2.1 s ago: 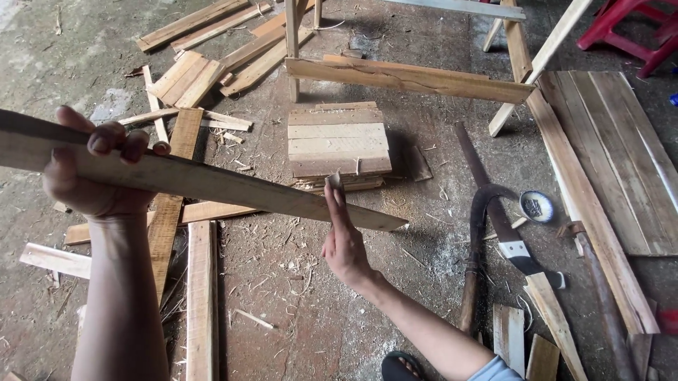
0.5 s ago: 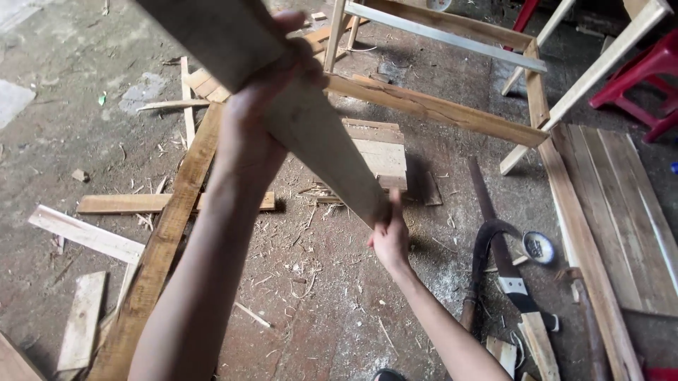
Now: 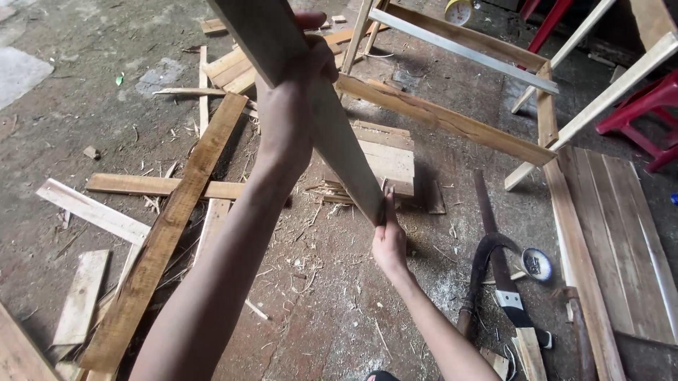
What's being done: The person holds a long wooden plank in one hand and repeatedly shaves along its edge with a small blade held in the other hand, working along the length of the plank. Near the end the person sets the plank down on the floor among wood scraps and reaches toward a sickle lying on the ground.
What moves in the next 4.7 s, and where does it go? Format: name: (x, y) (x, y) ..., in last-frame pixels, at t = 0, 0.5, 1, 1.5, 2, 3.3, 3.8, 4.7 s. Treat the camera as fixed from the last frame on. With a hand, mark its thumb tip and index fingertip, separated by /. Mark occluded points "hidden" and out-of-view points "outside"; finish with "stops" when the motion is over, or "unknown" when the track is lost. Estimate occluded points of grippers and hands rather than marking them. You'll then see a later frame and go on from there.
long wooden plank: (323, 116) (324, 113) (316, 116) (308, 117) (304, 123) (332, 117) (320, 125) (304, 129)
small folded piece of sandpaper: (386, 194) (390, 204) (391, 213) (391, 213) (392, 210) (406, 191) (413, 215) (412, 203)
left hand: (329, 60)/(322, 21) (308, 49)/(308, 24) (293, 48)/(294, 23) (272, 46)/(278, 41) (259, 49)/(255, 26) (314, 64)/(312, 26) (284, 65)/(284, 31) (257, 67)/(257, 34)
right hand: (379, 214)/(390, 186) (373, 236)/(381, 211) (379, 239)/(388, 213) (380, 239)/(389, 213) (381, 235)/(391, 213) (394, 209)/(407, 183) (403, 231)/(413, 204) (401, 219)/(411, 194)

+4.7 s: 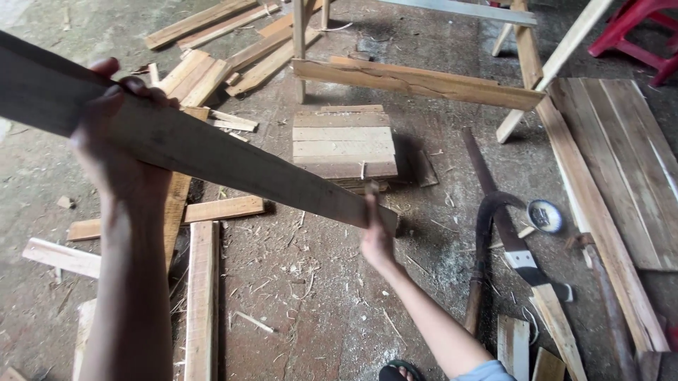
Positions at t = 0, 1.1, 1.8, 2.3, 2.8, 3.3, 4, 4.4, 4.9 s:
long wooden plank: (207, 151) (208, 134) (211, 140) (220, 145) (212, 155) (220, 151) (212, 144) (220, 142) (219, 138)
small folded piece of sandpaper: (372, 194) (295, 161) (364, 206) (363, 205) (382, 211) (363, 195) (384, 200) (302, 143) (345, 177)
left hand: (118, 100)/(107, 61) (168, 83)/(164, 33) (151, 89)/(138, 47) (139, 89)/(128, 48) (118, 97)/(106, 58) (133, 95)/(123, 51) (142, 97)/(126, 49) (150, 91)/(162, 44) (146, 85)/(169, 71)
right hand: (366, 212)/(365, 186) (302, 218)/(294, 181) (360, 227)/(360, 198) (357, 230)/(354, 203) (377, 225)/(379, 194) (362, 217)/(358, 189) (376, 226)/(378, 193) (307, 198)/(306, 158) (350, 216)/(348, 169)

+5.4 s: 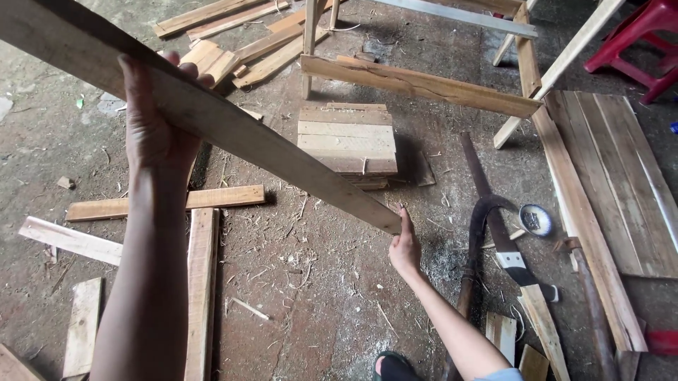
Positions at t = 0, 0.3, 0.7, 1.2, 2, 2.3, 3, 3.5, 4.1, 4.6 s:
long wooden plank: (231, 128) (222, 129) (242, 119) (223, 117) (216, 131) (210, 136) (222, 115) (222, 126) (223, 135) (222, 137)
small folded piece of sandpaper: (402, 211) (407, 214) (333, 171) (343, 198) (332, 189) (375, 224) (285, 126) (329, 177) (341, 179) (363, 196)
left hand: (127, 62)/(171, 60) (149, 46)/(118, 46) (100, 9)/(125, 34) (34, 71)/outside (24, 79)/outside (21, 81)/outside (26, 71)/outside (22, 76)/outside (41, 80)/outside (46, 75)/(117, 2)
right hand: (402, 239)/(402, 203) (401, 243)/(406, 207) (337, 203)/(339, 162) (332, 237)/(335, 201) (326, 226)/(327, 198) (368, 246)/(370, 221) (298, 182)/(297, 128) (330, 200)/(336, 171) (340, 207)/(343, 179) (356, 217)/(362, 191)

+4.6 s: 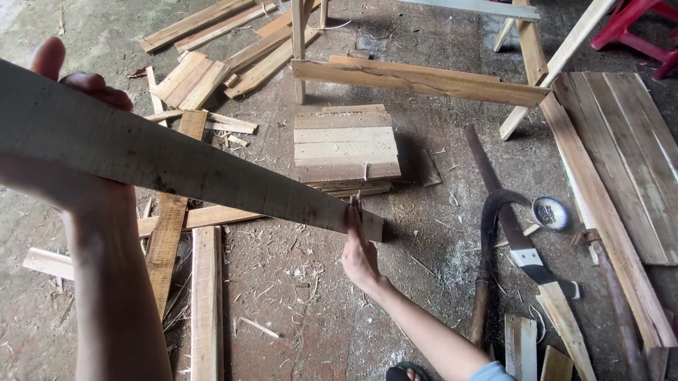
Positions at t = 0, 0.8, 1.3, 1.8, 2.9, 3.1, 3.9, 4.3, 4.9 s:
long wooden plank: (191, 168) (183, 183) (177, 192) (183, 202) (197, 195) (201, 196) (200, 185) (187, 163) (187, 192)
small folded piece of sandpaper: (355, 205) (356, 199) (321, 197) (284, 191) (344, 194) (377, 206) (396, 226) (291, 190) (364, 209)
left hand: outside/(58, 38) outside/(45, 86) outside/(30, 123) outside/(30, 128) outside/(8, 119) outside/(3, 129) outside/(16, 106) outside/(78, 103) (12, 98)/(72, 123)
right hand: (351, 226)/(354, 202) (354, 231)/(354, 196) (321, 233)/(319, 205) (284, 247)/(287, 209) (340, 235)/(346, 191) (372, 237)/(371, 199) (393, 249)/(392, 212) (305, 232)/(307, 191) (372, 250)/(355, 217)

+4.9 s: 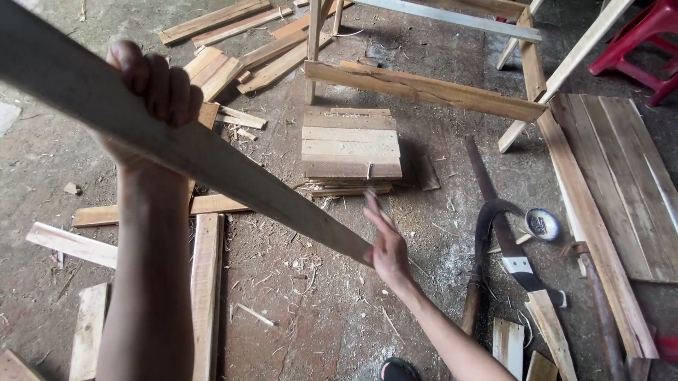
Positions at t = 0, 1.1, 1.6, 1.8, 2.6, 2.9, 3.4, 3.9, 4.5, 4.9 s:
long wooden plank: (217, 167) (296, 73) (219, 128) (221, 132) (225, 135) (225, 142) stops
small folded piece of sandpaper: (373, 202) (343, 161) (308, 221) (334, 244) (346, 196) (364, 203) (379, 220) (381, 223) (350, 189) (348, 190)
left hand: (90, 61)/(135, 89) (331, 190)/(275, 135) (141, 54)/(150, 14) (128, 58)/(126, 6) (120, 67)/outside (112, 69)/(115, 11) (105, 73)/(107, 21) (102, 78)/(103, 20) (122, 82)/(131, 24) (120, 78)/(132, 23)
right hand: (379, 241)/(364, 209) (374, 173)/(377, 170) (314, 241)/(304, 220) (354, 255)/(341, 244) (345, 226)/(347, 189) (361, 232)/(361, 202) (372, 236)/(376, 207) (371, 240)/(377, 208) (346, 212)/(347, 181) (347, 219)/(351, 186)

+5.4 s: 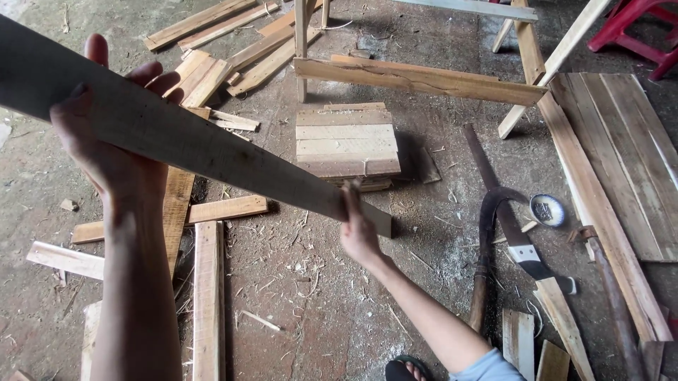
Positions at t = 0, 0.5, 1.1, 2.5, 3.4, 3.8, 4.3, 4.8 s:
long wooden plank: (207, 148) (218, 137) (210, 150) (231, 151) (227, 148) (207, 155) (194, 186) (308, 149)
small folded piece of sandpaper: (351, 193) (387, 220) (389, 212) (344, 198) (338, 199) (395, 228) (408, 241) hidden
left hand: (85, 94)/(100, 36) (103, 83)/(137, 53) (68, 100)/(115, 84) (105, 76)/(140, 27) (85, 83)/(123, 16) (47, 98)/(105, 44) (10, 106)/(60, 65) (59, 103)/(100, 99)
right hand: (349, 215)/(347, 187) (377, 237)/(383, 207) (385, 236)/(381, 205) (337, 227)/(338, 199) (339, 235)/(340, 199) (393, 253)/(400, 219) (323, 289)/(335, 226) (386, 257)/(400, 225)

